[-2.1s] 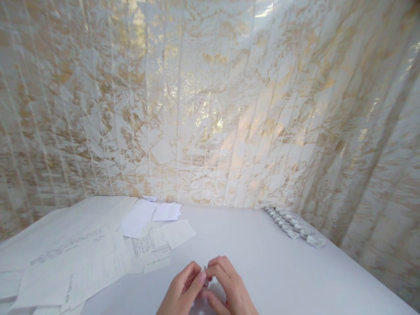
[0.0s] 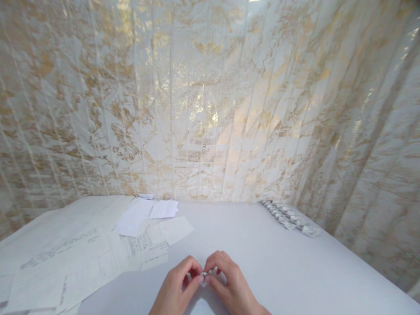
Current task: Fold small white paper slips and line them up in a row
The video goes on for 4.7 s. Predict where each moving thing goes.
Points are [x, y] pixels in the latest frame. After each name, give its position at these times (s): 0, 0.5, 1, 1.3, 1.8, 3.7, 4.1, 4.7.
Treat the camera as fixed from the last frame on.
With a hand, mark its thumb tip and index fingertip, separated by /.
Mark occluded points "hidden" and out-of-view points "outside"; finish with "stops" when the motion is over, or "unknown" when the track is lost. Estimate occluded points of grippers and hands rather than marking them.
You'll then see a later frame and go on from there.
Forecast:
small folded paper boat: [204, 276] [206, 261] [206, 272] [205, 270] [206, 264] [295, 226] [293, 230] hidden
left hand: [203, 274]/[201, 281] [198, 259]/[196, 270] [206, 271]/[203, 283] [204, 266]/[203, 284] [201, 263]/[206, 271] unknown
right hand: [204, 276]/[205, 279] [212, 258]/[213, 265] [202, 273]/[209, 281] [204, 265]/[207, 280] [210, 260]/[206, 266] [295, 223]/[292, 229] [295, 228]/[293, 233] [278, 224]/[270, 219]

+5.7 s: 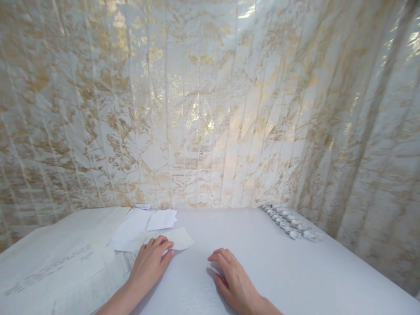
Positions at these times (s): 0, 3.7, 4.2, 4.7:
white paper slip: [176, 239] [210, 306] [208, 310] outside
right hand: [222, 277]/[208, 266] outside/[213, 295] outside/[211, 314] outside/[206, 302]

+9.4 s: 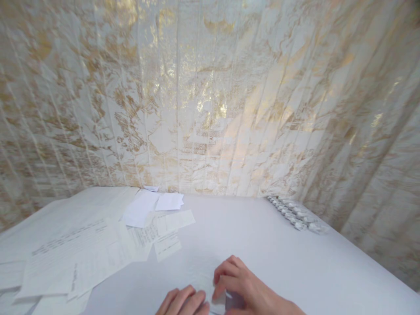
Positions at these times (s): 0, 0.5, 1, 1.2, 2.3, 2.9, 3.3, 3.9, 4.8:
white paper slip: [209, 290] [208, 289] [205, 287] [205, 288] [212, 290] [210, 301] [207, 300] [210, 299] [212, 291]
right hand: outside/[214, 304] [216, 298]/[219, 299] [219, 292]/[218, 295] [219, 293]/[219, 295] [240, 292]/[220, 278] [225, 297]/[212, 288] [221, 302]/[211, 304] [220, 302]/[214, 306] [211, 311]/outside

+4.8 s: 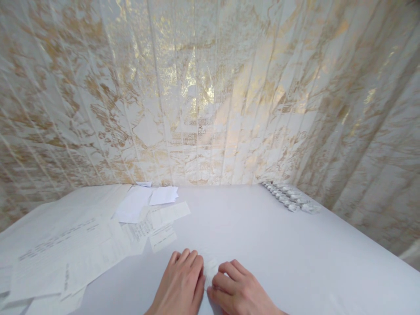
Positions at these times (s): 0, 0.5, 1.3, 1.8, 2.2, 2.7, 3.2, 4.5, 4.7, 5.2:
white paper slip: [209, 276] [203, 275] [215, 276] [208, 281] [207, 279] [202, 279] [206, 287] [210, 280] [207, 280] [204, 266]
left hand: [197, 273]/[202, 282] [176, 266]/[184, 273] unknown
right hand: [208, 293]/[213, 298] [208, 288]/[213, 296] [234, 274]/[208, 268] [220, 279]/[207, 278] [217, 289]/[206, 281] [213, 282]/[206, 282] [216, 284]/[213, 288] [227, 275]/[214, 265] [215, 287]/[211, 273] [215, 264]/[212, 272]

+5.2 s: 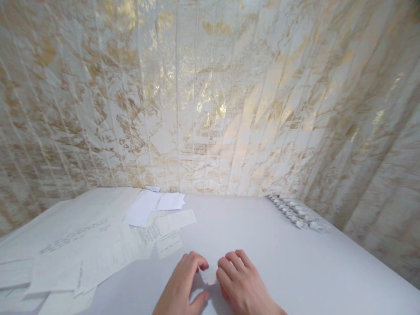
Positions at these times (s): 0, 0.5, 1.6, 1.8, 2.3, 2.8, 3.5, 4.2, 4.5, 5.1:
white paper slip: [209, 278] [212, 274] [211, 273] [209, 275] [212, 278] [215, 280] [213, 281] [215, 275] [217, 279] [225, 288]
left hand: [196, 298]/[206, 276] [202, 288]/[203, 292] [200, 281]/[204, 284] [201, 281]/[206, 282] [199, 282]/[206, 282] [206, 289]/[207, 288] [205, 272]/[208, 285] [216, 288]/[207, 277] [220, 293]/[215, 268] unknown
right hand: [220, 277]/[217, 286] [225, 281]/[223, 288] [223, 277]/[222, 278] [216, 278]/[214, 285] [221, 288]/[219, 296] [229, 277]/[219, 281] [216, 284]/[216, 289] [222, 281]/[211, 277] [221, 285]/[210, 280] [223, 279]/[213, 289]

